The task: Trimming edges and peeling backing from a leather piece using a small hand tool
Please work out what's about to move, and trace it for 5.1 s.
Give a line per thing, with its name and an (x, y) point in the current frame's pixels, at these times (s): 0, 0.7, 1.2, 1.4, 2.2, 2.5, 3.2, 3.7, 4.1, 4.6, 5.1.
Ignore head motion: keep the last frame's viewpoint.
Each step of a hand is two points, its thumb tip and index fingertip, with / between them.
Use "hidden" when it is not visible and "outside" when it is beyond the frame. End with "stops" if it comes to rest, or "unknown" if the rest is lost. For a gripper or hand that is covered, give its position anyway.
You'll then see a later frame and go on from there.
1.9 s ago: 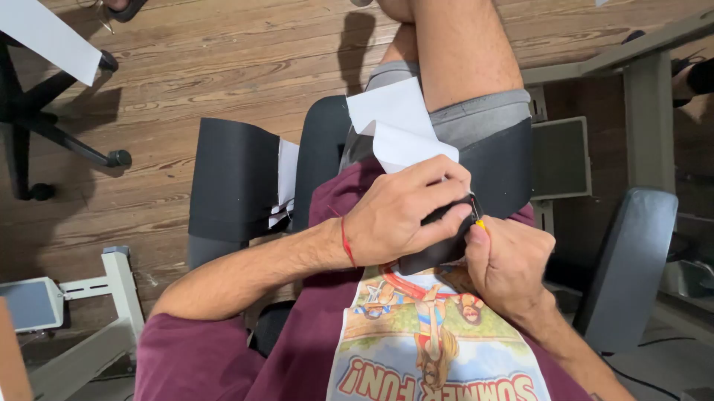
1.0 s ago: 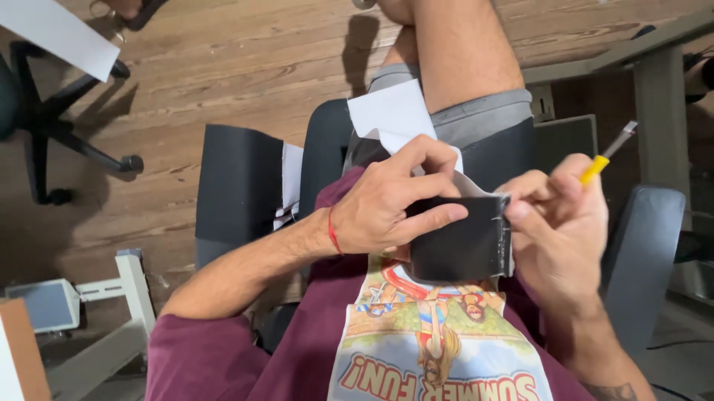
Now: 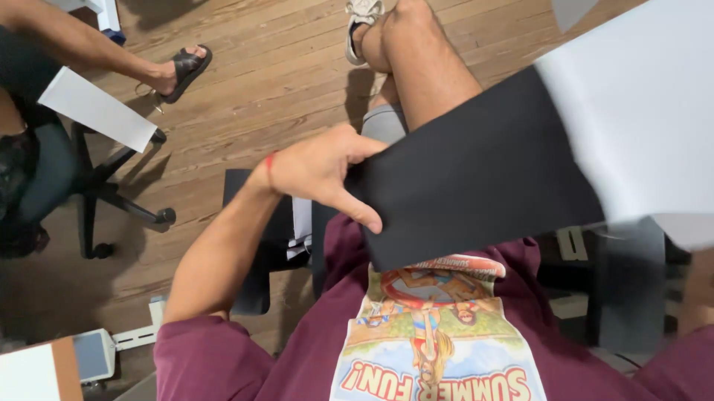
yellow-handled seam ripper: hidden hidden (444, 103) (444, 118) (488, 145) (504, 131) (519, 127) (527, 123) (518, 133) (517, 130) (507, 132)
black leather strip with white ends: (474, 173) (474, 142) (464, 179) (464, 189) (485, 209) (495, 215) (498, 221) (509, 222) (505, 227) (504, 229) (502, 233)
left hand: (379, 233)/(403, 184) (357, 170)/(358, 166) (383, 183)/(390, 169) (398, 191)/(387, 166) (436, 187)/(424, 178) (437, 186)/(441, 182) (460, 193)/(448, 185) (454, 197)/(452, 195) (459, 204)/(445, 188) (444, 206)/(445, 202) (443, 212)/(441, 212)

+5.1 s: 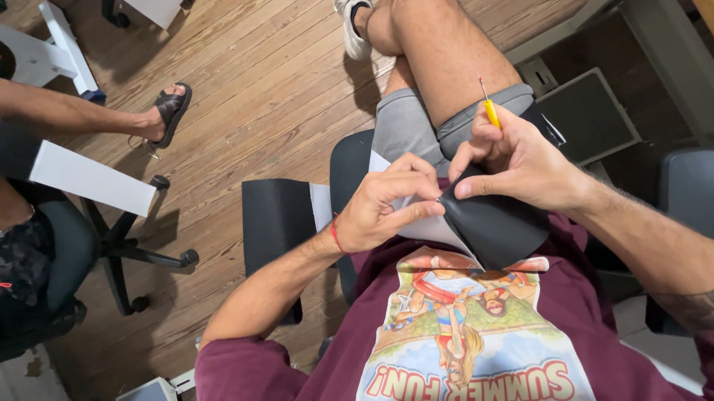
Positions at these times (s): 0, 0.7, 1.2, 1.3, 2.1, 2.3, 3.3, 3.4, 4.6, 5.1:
yellow-handled seam ripper: (490, 108) (511, 110) (468, 124) (461, 129) (487, 274) (489, 278) (482, 268) (489, 269) (535, 165) (539, 169)
black leather strip with white ends: (508, 217) (508, 229) (508, 234) (508, 235) (500, 182) (502, 180) (491, 172) (489, 172) (485, 198) (493, 213)
left hand: (440, 210)/(439, 210) (443, 212)/(441, 206) (445, 230)/(437, 225) (445, 231)/(438, 230) (456, 256)/(447, 246) (457, 258)/(448, 248) (457, 256)/(455, 250) (455, 259)/(456, 252) (434, 222)/(411, 214) (439, 229)/(440, 226)
right hand: (458, 191)/(497, 145) (461, 201)/(512, 152) (449, 209)/(478, 162) (447, 205)/(462, 163) (491, 286)/(518, 288) (491, 288)/(517, 290) (488, 280)/(489, 279) (499, 278)/(508, 291) (455, 221)/(520, 200) (461, 218)/(521, 203)

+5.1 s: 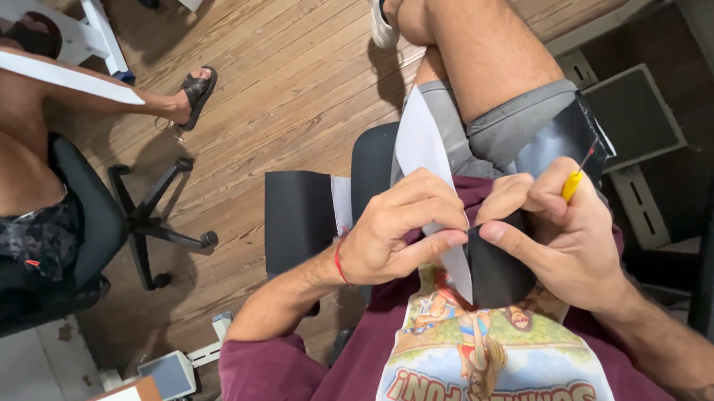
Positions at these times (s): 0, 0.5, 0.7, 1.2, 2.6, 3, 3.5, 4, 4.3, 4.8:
yellow-handled seam ripper: (575, 179) (537, 175) (554, 260) (487, 280) (486, 280) (480, 272) (478, 258) (483, 243) (539, 206) (626, 161)
black leather strip with white ends: (520, 223) (514, 207) (521, 194) (524, 182) (528, 171) (527, 170) (533, 168) (537, 167) (514, 213) (537, 215)
left hand: (461, 236)/(462, 232) (458, 230)/(462, 229) (447, 233)/(449, 231) (462, 252)/(460, 246) (462, 250)/(458, 246) (464, 243)/(459, 241) (462, 233)/(460, 230) (464, 230)/(464, 225) (460, 230)/(462, 227) (420, 212)/(426, 220)
right hand: (485, 226)/(552, 215) (486, 216)/(505, 191) (538, 259)/(530, 257) (485, 286)/(515, 301) (485, 284)/(510, 304) (479, 277)/(501, 296) (480, 267)/(476, 283) (492, 246)/(479, 274) (496, 229)/(524, 238) (537, 192)/(586, 200)

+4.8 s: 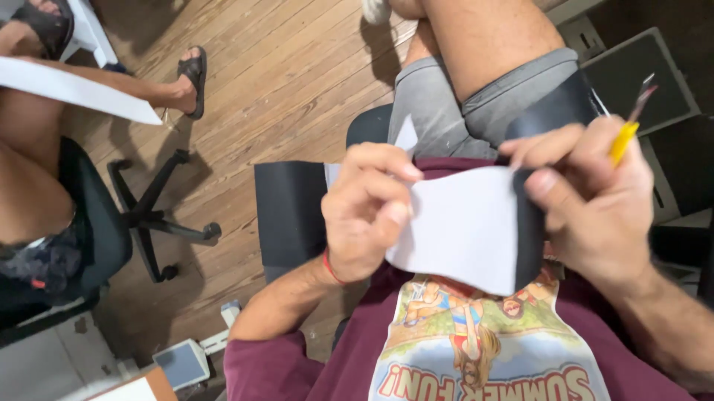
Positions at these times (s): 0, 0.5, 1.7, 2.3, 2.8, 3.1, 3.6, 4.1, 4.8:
yellow-handled seam ripper: (628, 131) (557, 189) (494, 256) (481, 243) (546, 177) (555, 155) (546, 144) (531, 141) (481, 244)
black leather strip with white ends: (530, 195) (510, 204) (520, 160) (521, 153) (512, 191) (518, 195) (514, 192) (511, 182) (520, 156)
left hand: (405, 198)/(412, 205) (457, 210)/(455, 207) (463, 226)/(457, 221) (465, 224)/(459, 220) (461, 220)/(457, 214) (455, 214)/(454, 211) (451, 214)/(448, 209) (451, 219)/(450, 216) (455, 220)/(451, 218)
right hand: (532, 170)/(585, 175) (478, 213)/(532, 215) (490, 263)/(529, 276) (474, 251)/(503, 262) (522, 199)/(505, 196) (487, 206)/(545, 191) (481, 201)/(531, 185) (485, 188)/(523, 175) (476, 244)/(519, 270)

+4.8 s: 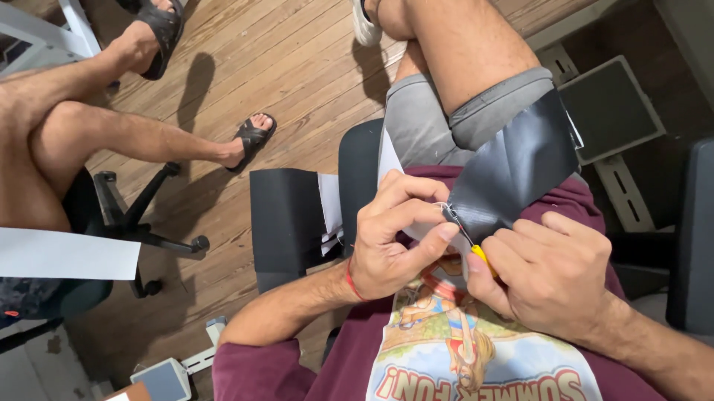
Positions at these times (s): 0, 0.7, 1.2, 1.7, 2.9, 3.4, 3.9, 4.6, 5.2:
yellow-handled seam ripper: (476, 251) (485, 235) (526, 157) (611, 89) hidden outside outside (562, 97) (546, 113)
black leather strip with white ends: (511, 167) (512, 161) (508, 207) (479, 177) (204, 60) (222, 55) (368, 95) (433, 154) (430, 157)
left hand: (452, 226)/(448, 225) (457, 225)/(451, 225) (445, 223)/(443, 224) (437, 223)/(416, 158) unknown
right hand: (471, 250)/(513, 276) (485, 245)/(507, 262) (466, 224)/(513, 200) (486, 132)/(550, 130) (271, 66)/outside outside (420, 124)/(479, 53) (492, 198)/(554, 148) (479, 190)/(521, 158)

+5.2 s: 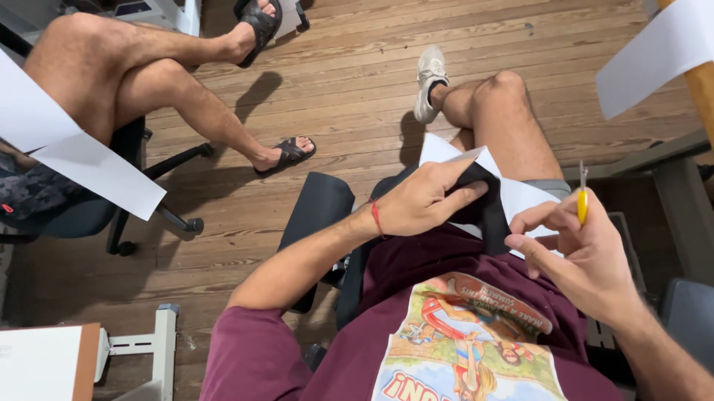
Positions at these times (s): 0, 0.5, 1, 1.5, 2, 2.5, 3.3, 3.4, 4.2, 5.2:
yellow-handled seam ripper: (582, 199) (579, 190) (574, 238) (526, 273) (520, 263) (525, 260) (608, 228) (609, 219) (519, 264) (518, 256)
black leather strip with white ends: (486, 200) (471, 208) (466, 203) (467, 206) (465, 210) (472, 232) (476, 223) (478, 222) (468, 209) (471, 218)
left hand: (485, 187)/(487, 185) (498, 235)/(476, 198) (497, 211)/(484, 189) (495, 209)/(478, 189) (496, 210)/(481, 191) (495, 214)/(492, 199) (500, 242)/(490, 207) (500, 244)/(495, 208) (495, 207)/(460, 205) (504, 207)/(478, 216)
right hand: (512, 242)/(554, 227) (509, 236)/(558, 220) (560, 250)/(547, 257) (527, 279)/(549, 311) (519, 271)/(526, 292) (524, 269)/(509, 273) (517, 244)/(575, 245) (518, 248)/(574, 244) (517, 266)/(540, 300) (520, 262)/(507, 277)

